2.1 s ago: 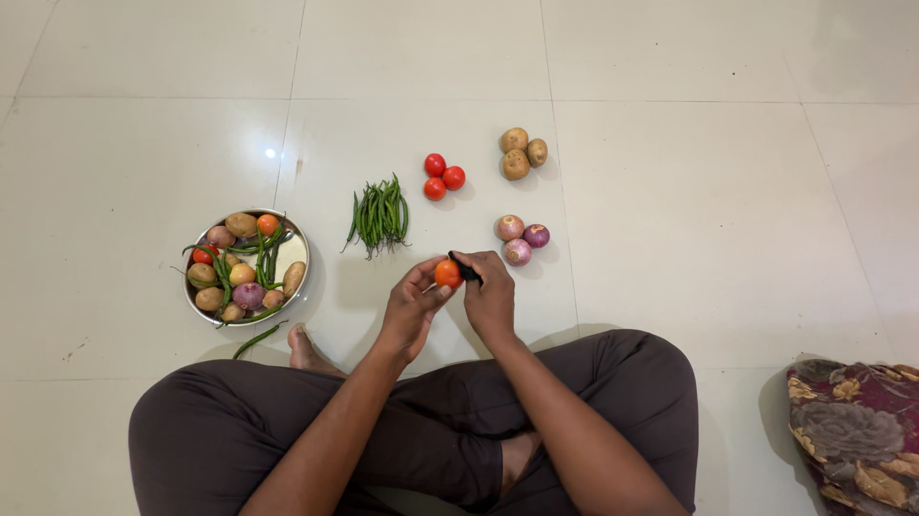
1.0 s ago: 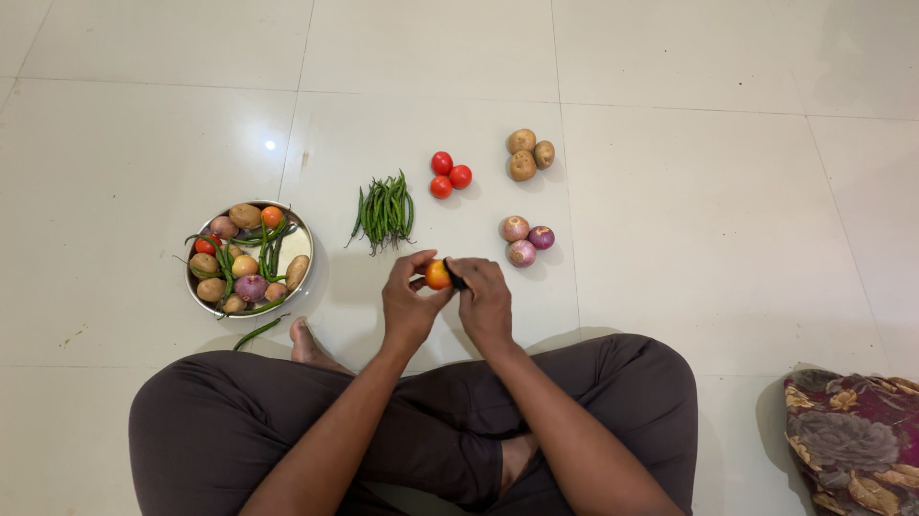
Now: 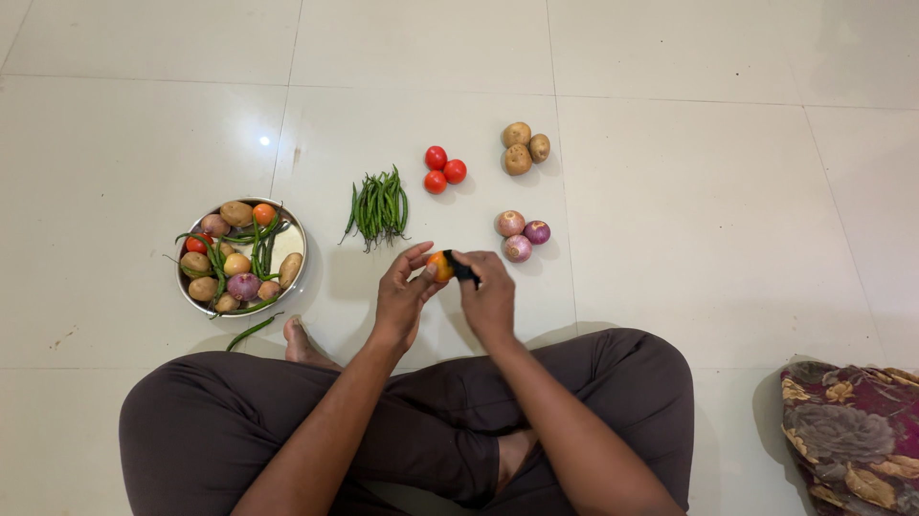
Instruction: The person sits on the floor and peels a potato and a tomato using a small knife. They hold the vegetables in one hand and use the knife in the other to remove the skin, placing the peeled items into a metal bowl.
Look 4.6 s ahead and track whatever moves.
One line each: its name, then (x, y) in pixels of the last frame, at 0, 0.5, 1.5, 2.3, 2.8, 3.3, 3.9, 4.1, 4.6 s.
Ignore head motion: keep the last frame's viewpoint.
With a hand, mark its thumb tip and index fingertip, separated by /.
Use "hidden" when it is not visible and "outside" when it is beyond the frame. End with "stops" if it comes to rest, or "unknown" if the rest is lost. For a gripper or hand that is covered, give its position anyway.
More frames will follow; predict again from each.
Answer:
orange tomato: (441, 267) (442, 267) (436, 262) (443, 267) (449, 272) (427, 255) (439, 267) (422, 256) (435, 272)
small black cloth: (462, 268) (464, 270) (455, 270) (466, 269) (461, 267) (460, 271) (459, 267) (444, 291) (449, 274)
left hand: (431, 267)/(430, 248) (442, 277)/(437, 251) (437, 274)/(431, 247) (440, 276)/(433, 250) (449, 287)/(443, 257) (424, 265)/(412, 245) (442, 282)/(433, 253) (424, 269)/(408, 247) (443, 278)/(434, 260)
right hand: (465, 273)/(455, 252) (469, 277)/(459, 253) (464, 282)/(452, 256) (468, 271)/(458, 251) (473, 278)/(454, 252) (467, 277)/(457, 257) (469, 278)/(455, 249) (453, 296)/(438, 274) (461, 283)/(443, 257)

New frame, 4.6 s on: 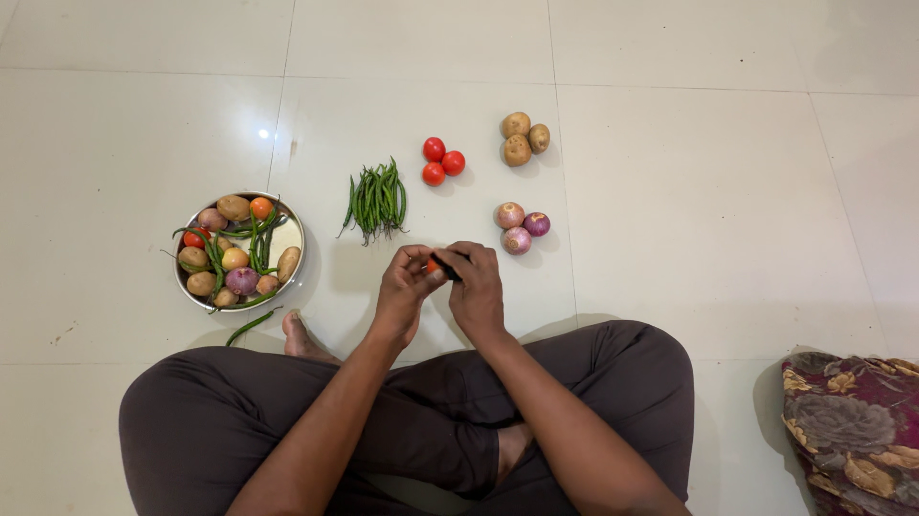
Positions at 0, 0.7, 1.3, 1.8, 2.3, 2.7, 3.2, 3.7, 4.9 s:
small black cloth: (447, 267) (464, 262) (456, 263) (447, 271) (460, 260) (459, 260) (460, 262) (452, 265) (469, 249)
right hand: (458, 276)/(440, 250) (462, 269)/(453, 246) (467, 276)/(451, 249) (454, 274)/(441, 255) (470, 271)/(452, 243) (469, 270)/(455, 243) (464, 269)/(451, 244) (461, 273)/(447, 248) (473, 246)/(472, 231)

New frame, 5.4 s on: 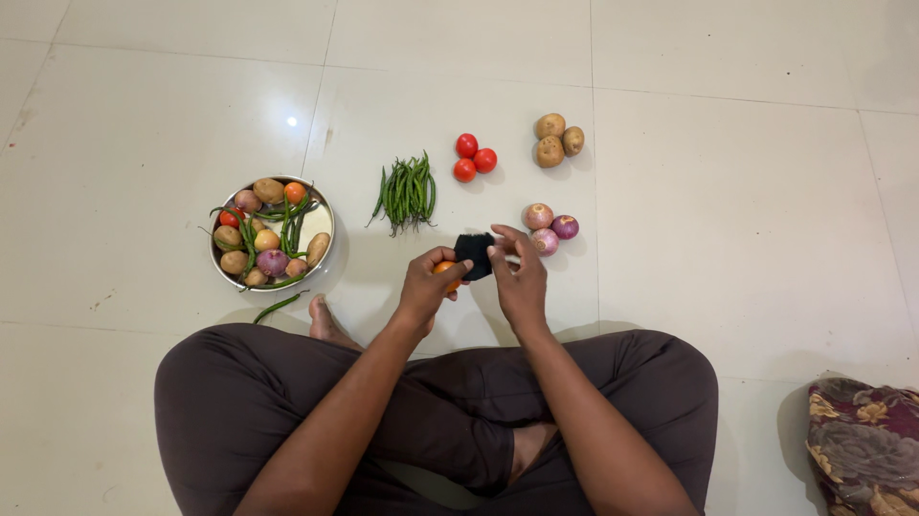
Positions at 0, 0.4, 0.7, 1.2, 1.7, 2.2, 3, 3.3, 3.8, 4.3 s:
orange tomato: (447, 272) (442, 265) (440, 264) (458, 261) (465, 257) (469, 254) (466, 251) (468, 255) (448, 270) (441, 278)
small black cloth: (475, 255) (473, 260) (477, 258) (495, 248) (481, 253) (486, 250) (497, 254) (480, 249) (484, 257) (459, 266)
left hand: (468, 263)/(464, 267) (465, 262)/(463, 257) (466, 258)/(464, 254) (454, 255)/(466, 243) (475, 272)/(473, 240) (474, 273)/(468, 239) (472, 269)/(468, 236) (471, 271)/(470, 238) (474, 261)/(472, 265) (449, 243)/(443, 268)
right hand: (494, 251)/(496, 230) (477, 268)/(473, 249) (481, 265)/(477, 242) (498, 248)/(495, 234) (488, 264)/(479, 243) (500, 261)/(483, 241) (503, 256)/(494, 239) (493, 262)/(478, 242) (485, 257)/(484, 238) (471, 270)/(471, 257)

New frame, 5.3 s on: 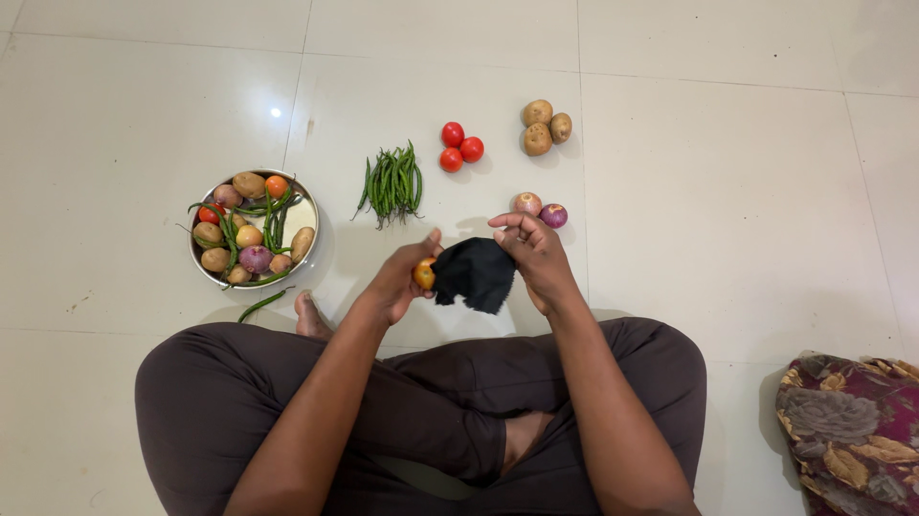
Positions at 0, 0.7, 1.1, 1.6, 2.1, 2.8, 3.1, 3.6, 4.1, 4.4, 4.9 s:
orange tomato: (425, 274) (412, 271) (412, 277) (401, 269) (444, 283) (435, 294) (435, 286) (429, 267) (425, 265) (423, 261) (451, 247)
small black cloth: (474, 274) (462, 261) (462, 258) (440, 267) (485, 284) (473, 268) (461, 269) (474, 254) (471, 259) (462, 267) (470, 249)
left hand: (433, 236)/(437, 262) (422, 231)/(431, 253) (437, 256)/(432, 252) (417, 244)/(422, 234) (473, 302)/(471, 288) (459, 273)/(451, 292) (446, 253)/(456, 276) (457, 260)/(446, 261) (453, 265)/(446, 256) (451, 246)/(448, 252) (442, 240)/(456, 233)
right hand: (498, 236)/(493, 227) (484, 249)/(484, 219) (487, 252)/(493, 211) (477, 265)/(477, 253) (495, 282)/(490, 272) (484, 253)/(490, 244) (458, 290)/(455, 251) (489, 249)/(470, 238) (477, 249)/(471, 243) (467, 260)/(462, 247) (479, 260)/(470, 232)

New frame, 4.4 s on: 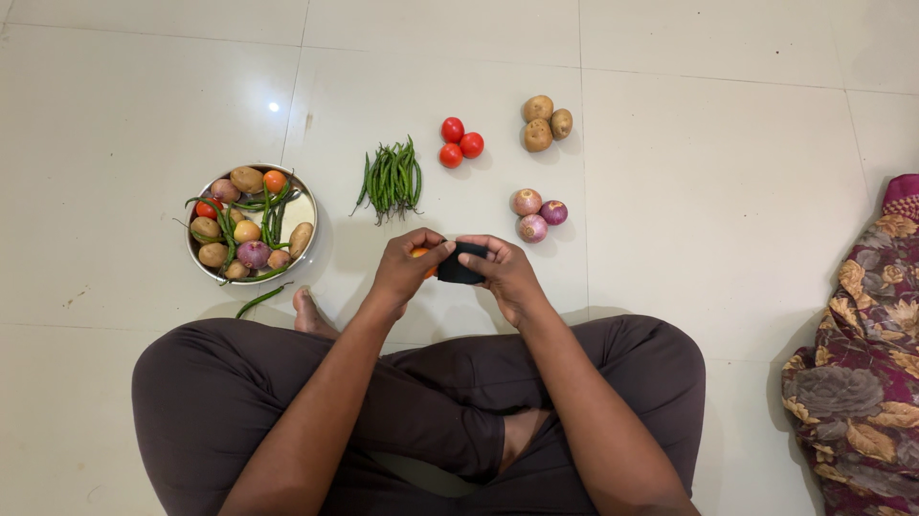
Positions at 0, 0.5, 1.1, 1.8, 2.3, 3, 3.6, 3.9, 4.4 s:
orange tomato: (422, 258) (451, 244) (448, 241) (439, 268) (453, 254) (445, 236) (455, 244) stops
small black cloth: (461, 264) (469, 246) (468, 244) (474, 248) (478, 240) (458, 240) (462, 237) (480, 233) (472, 233)
left hand: (451, 243)/(448, 248) (442, 237)/(455, 230) (440, 239)/(447, 228) (452, 248)/(458, 251) (441, 251)/(457, 234) (443, 239)/(449, 229) (456, 254)/(455, 228) stops
right hand: (466, 257)/(462, 244) (479, 257)/(470, 229) (483, 249)/(468, 228) (477, 248)/(470, 238) (478, 247)/(473, 233) (469, 267)/(455, 242) (480, 258)/(462, 233) (490, 246)/(478, 221) (491, 250)/(470, 228)

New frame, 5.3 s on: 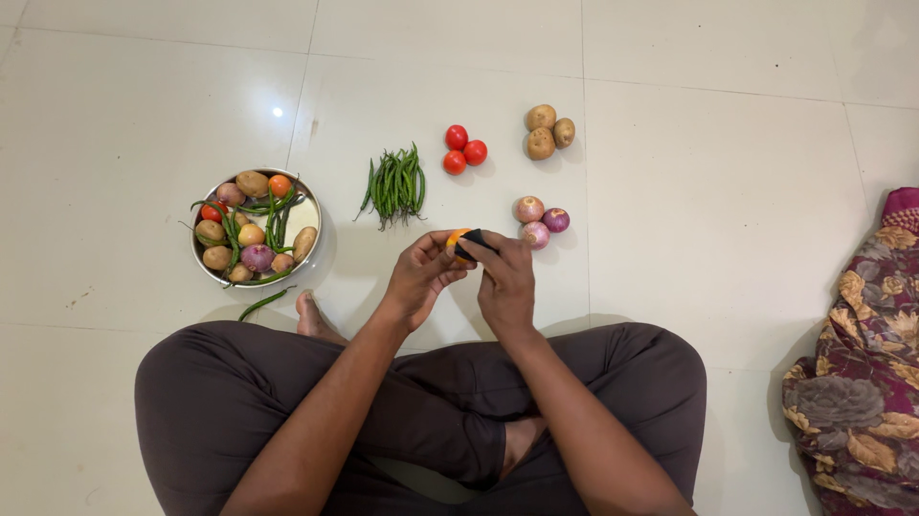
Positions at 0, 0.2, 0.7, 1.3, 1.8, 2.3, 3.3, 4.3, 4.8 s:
orange tomato: (458, 244) (465, 252) (460, 246) (439, 260) (426, 257) (448, 247) (460, 252) (445, 236) (449, 238)
small black cloth: (471, 245) (474, 241) (486, 238) (480, 252) (468, 256) (494, 240) (469, 250) (458, 252) (469, 247)
left hand: (454, 248)/(462, 236) (455, 249)/(465, 240) (448, 247)/(454, 239) (454, 249)/(458, 234) (452, 242)/(443, 251) (436, 244)/(453, 228) (456, 256)/(459, 232) (442, 245)/(441, 223) (447, 246)/(447, 225)
right hand: (487, 264)/(466, 243) (493, 259)/(470, 237) (502, 250)/(485, 230) (491, 250)/(481, 242) (464, 264)/(466, 250) (493, 243)/(494, 228) (489, 264)/(465, 228) (478, 271)/(458, 232) (482, 269)/(471, 225)

